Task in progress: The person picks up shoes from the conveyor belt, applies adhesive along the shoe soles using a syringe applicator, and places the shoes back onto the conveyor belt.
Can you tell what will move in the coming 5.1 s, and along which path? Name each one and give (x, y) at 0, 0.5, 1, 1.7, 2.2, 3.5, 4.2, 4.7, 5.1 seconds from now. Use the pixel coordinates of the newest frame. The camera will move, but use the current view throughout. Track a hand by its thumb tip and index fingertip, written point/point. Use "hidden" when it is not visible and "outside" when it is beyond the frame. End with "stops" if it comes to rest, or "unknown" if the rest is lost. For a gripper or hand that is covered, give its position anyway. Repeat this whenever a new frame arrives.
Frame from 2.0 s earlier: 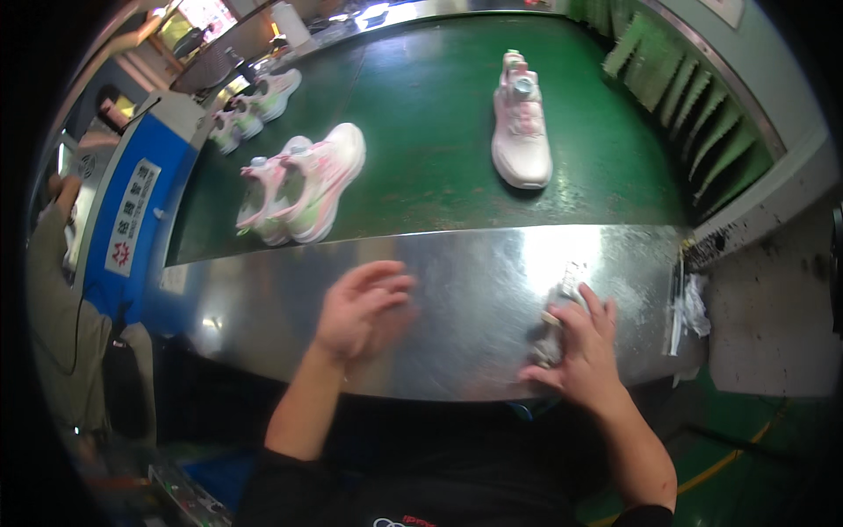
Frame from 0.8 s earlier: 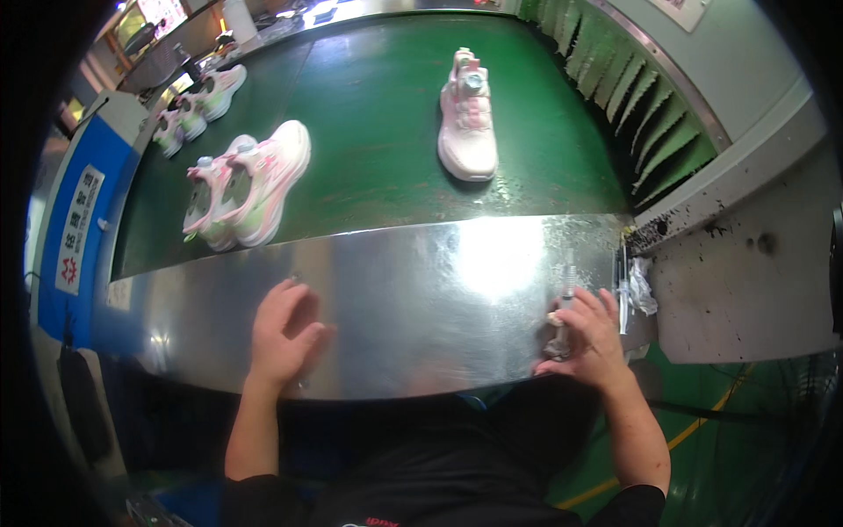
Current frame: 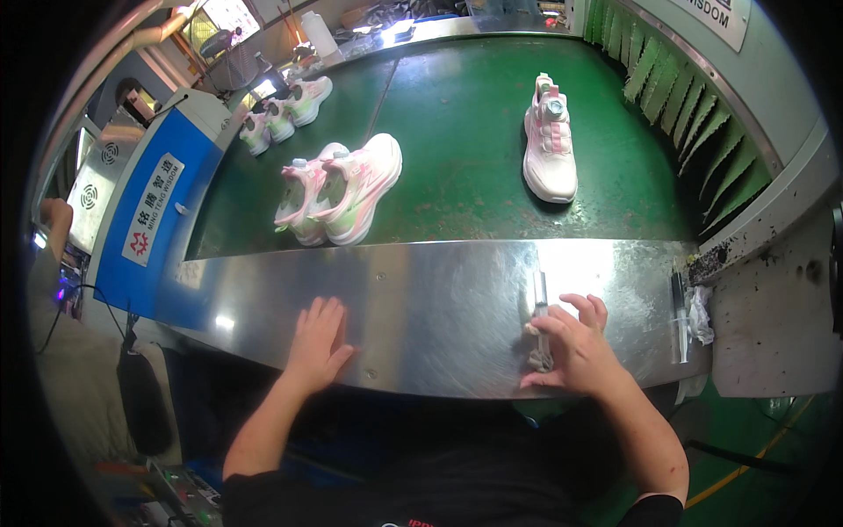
clear syringe with wrapped plunger: (541, 320) (475, 337) (517, 346) (583, 348) (627, 353) (562, 387) (550, 376) (568, 373) (582, 373)
pink and white sneaker: (360, 187) (360, 187) (363, 189) (404, 289) (431, 300) (462, 358) (459, 358) (457, 345) (460, 332)
left hand: (353, 350)/(343, 309) (338, 325)/(328, 285) (350, 223)/(336, 204) (380, 369)/(346, 297) (379, 229)/(383, 244) (455, 368)/(467, 291) (452, 372)/(461, 295) (442, 350)/(453, 270) (433, 321)/(445, 252)
right hand: (522, 384)/(533, 324) (464, 413)/(470, 354) (489, 412)/(511, 362) (539, 420)/(577, 349) (612, 403)/(635, 337) (697, 472)/(582, 383) (695, 452)/(566, 368) (697, 455)/(583, 370) (696, 453)/(591, 369)

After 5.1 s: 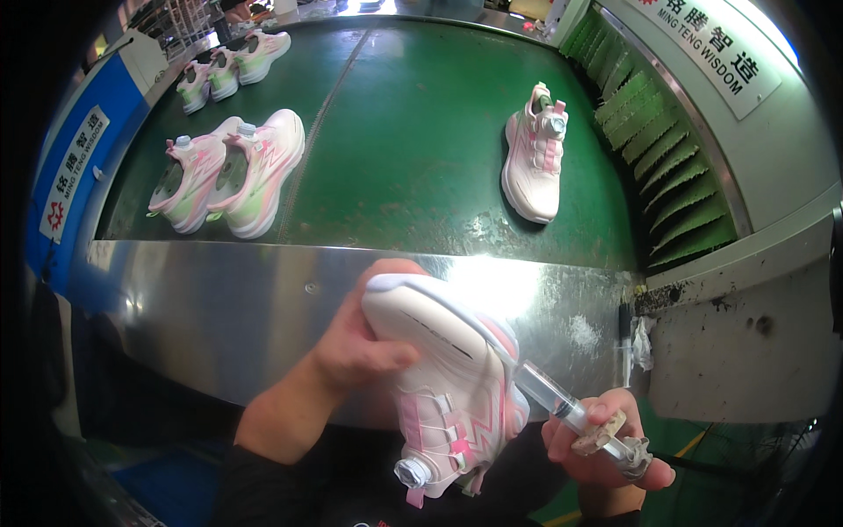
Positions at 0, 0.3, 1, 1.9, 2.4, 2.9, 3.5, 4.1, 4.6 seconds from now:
clear syringe with wrapped plunger: (576, 418) (567, 411) (551, 416) (548, 444) (550, 465) (550, 465) (541, 453) (513, 453) (505, 464)
pink and white sneaker: (445, 375) (442, 369) (435, 360) (439, 355) (439, 356) (435, 358) (386, 367) (356, 382) (382, 406)
left hand: (411, 361)/(418, 274) (400, 342)/(409, 262) (387, 309)/(419, 269) (381, 281)/(423, 266) (382, 269)/(426, 264) (376, 260)/(416, 255) (323, 294)/(348, 297) (278, 387)/(286, 363) (337, 480)/(341, 428)
right hand: (677, 477)/(589, 415) (665, 474)/(580, 411) (629, 490)/(559, 416) (618, 504)/(562, 446) outside/(559, 467) (603, 524)/(559, 473) (574, 518)/(543, 458) (524, 523)/(519, 459) outside/(508, 473)

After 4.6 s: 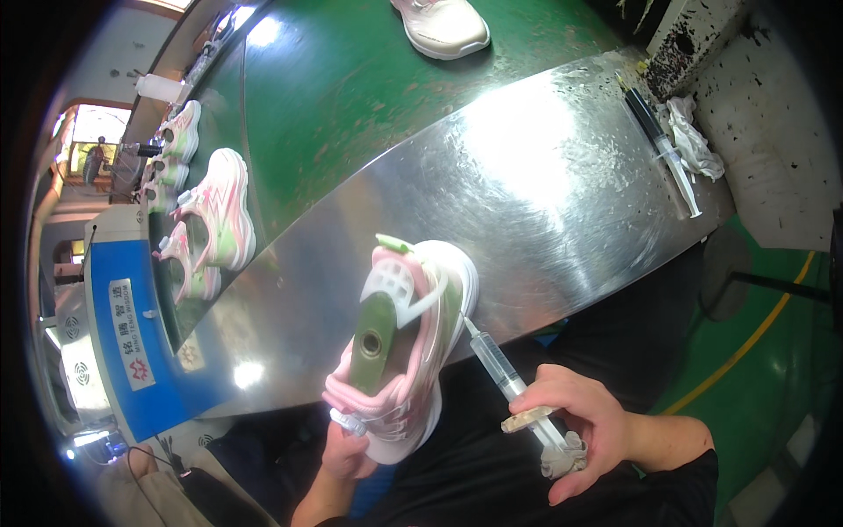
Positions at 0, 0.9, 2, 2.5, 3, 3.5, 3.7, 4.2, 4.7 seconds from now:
clear syringe with wrapped plunger: (515, 391) (592, 482) (644, 441) (627, 418) (617, 415) (628, 257) (609, 195) (608, 175) (614, 177)
pink and white sneaker: (402, 345) (431, 318) (479, 271) (462, 256) (439, 268) (365, 323) (338, 316) (382, 305) (373, 328)
left hand: (364, 439)/(376, 382) (467, 432)/(505, 377) (567, 332)/(612, 307) (568, 325)/(618, 295) (558, 328)/(605, 297) (306, 423)/(324, 370) (236, 336)/(252, 298) (263, 259)/(305, 226) (258, 268)/(295, 239)
right hand: (540, 500)/(513, 407) outside/(584, 507) outside/(624, 475) (586, 479)/(597, 451) (582, 480)/(596, 460) (603, 347)/(620, 268) (603, 295)/(608, 220) (592, 311)/(604, 220) (475, 322)/(444, 263)

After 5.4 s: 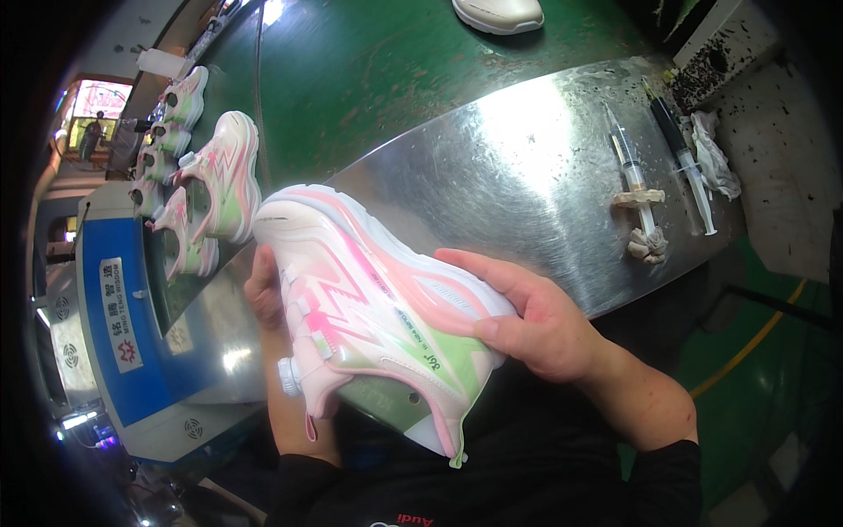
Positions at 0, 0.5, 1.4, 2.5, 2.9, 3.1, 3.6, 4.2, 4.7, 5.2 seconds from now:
clear syringe with wrapped plunger: (634, 179) (634, 179) (634, 179) (633, 260) (639, 288) (615, 339) (547, 410) (526, 408) (524, 415) (530, 418)
pink and white sneaker: (379, 314) (374, 318) (355, 301) (366, 296) (367, 306) (362, 308) (360, 314) stops
left hand: (259, 244)/(302, 218) (255, 240)/(305, 213) (243, 245)/(279, 212) (251, 239)/(287, 204) (243, 252)/(279, 208) (238, 252)/(278, 209) (231, 247)/(272, 209) stops
right hand: (473, 332)/(439, 263) (462, 339)/(435, 272) (646, 290)/(661, 229) (613, 362)/(622, 255) (628, 413)/(639, 283) (675, 504)/(631, 319) (681, 489)/(574, 412) (645, 500)/(542, 416) outside/(533, 430) (623, 523)/(549, 433)

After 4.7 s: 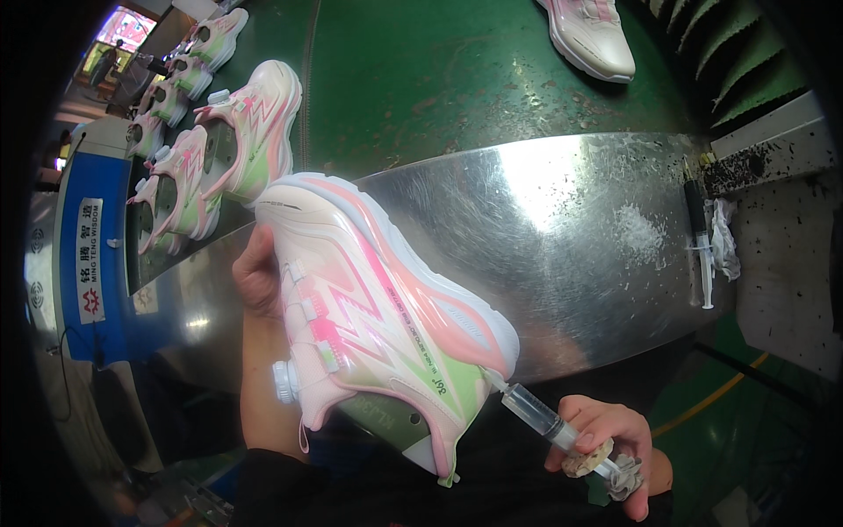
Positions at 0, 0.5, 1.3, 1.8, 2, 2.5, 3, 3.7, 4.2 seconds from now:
clear syringe with wrapped plunger: (561, 433) (563, 438) (655, 304) (641, 285) (648, 298) (618, 294) (598, 290) (637, 318) (640, 380)
pink and white sneaker: (382, 319) (383, 320) (401, 343) (448, 171) (519, 16) stops
pink and white sneaker: (257, 132) (257, 132) (257, 132) (257, 132) (257, 132) (260, 131) (249, 174) (401, 247) (396, 273)
left hand: (259, 218)/(312, 192) (261, 217)/(316, 190) (299, 371)/(314, 336) (376, 293)/(410, 238) (506, 138)/(521, 147) (236, 198)/(233, 182) (217, 223)/(219, 210) (307, 182)/(319, 204) (283, 218)/(321, 152)
right hand: outside/(572, 446) (633, 525)/(580, 450) (593, 357)/(648, 291) (581, 336)/(632, 281) (587, 340)/(639, 285) (560, 348)/(615, 276) (545, 351)/(584, 274) (615, 385)/(652, 272) (639, 485)/(652, 324)

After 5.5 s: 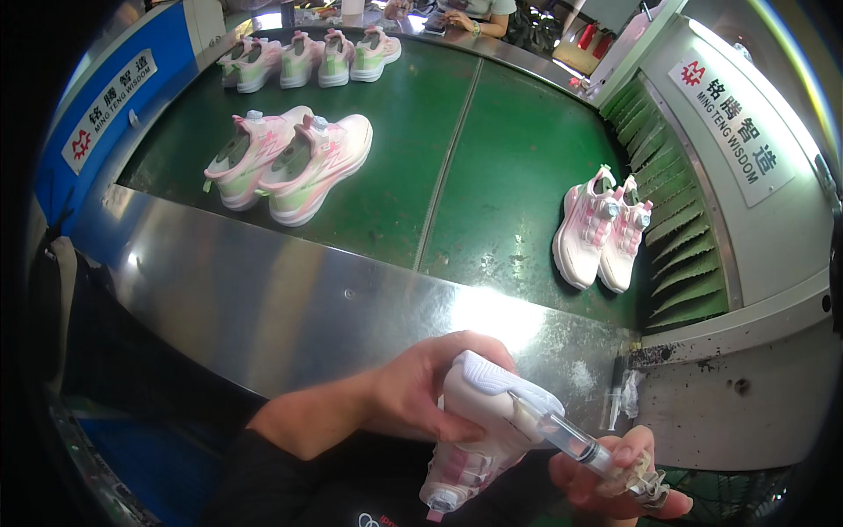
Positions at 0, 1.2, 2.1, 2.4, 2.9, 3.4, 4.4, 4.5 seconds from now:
clear syringe with wrapped plunger: (597, 457) (577, 432) (556, 435) (552, 446) (549, 472) (545, 486) (532, 486) (529, 485)
pink and white sneaker: (485, 428) (486, 387) (480, 370) (481, 369) (477, 369) (466, 369) (436, 371) (424, 372)
left hand: (468, 442)/(510, 370) (450, 376)/(462, 302) (436, 310)/(462, 284) (433, 300)/(467, 287) (433, 290)/(467, 286) (426, 282)/(452, 280) (401, 261)/(424, 265) (386, 266)/(409, 274)
right hand: (681, 499)/(624, 453) (646, 491)/(594, 432) (611, 505)/(562, 434) (608, 517)/(563, 448) (605, 526)/(561, 476) outside/(558, 491) outside/(542, 492) outside/(534, 491)

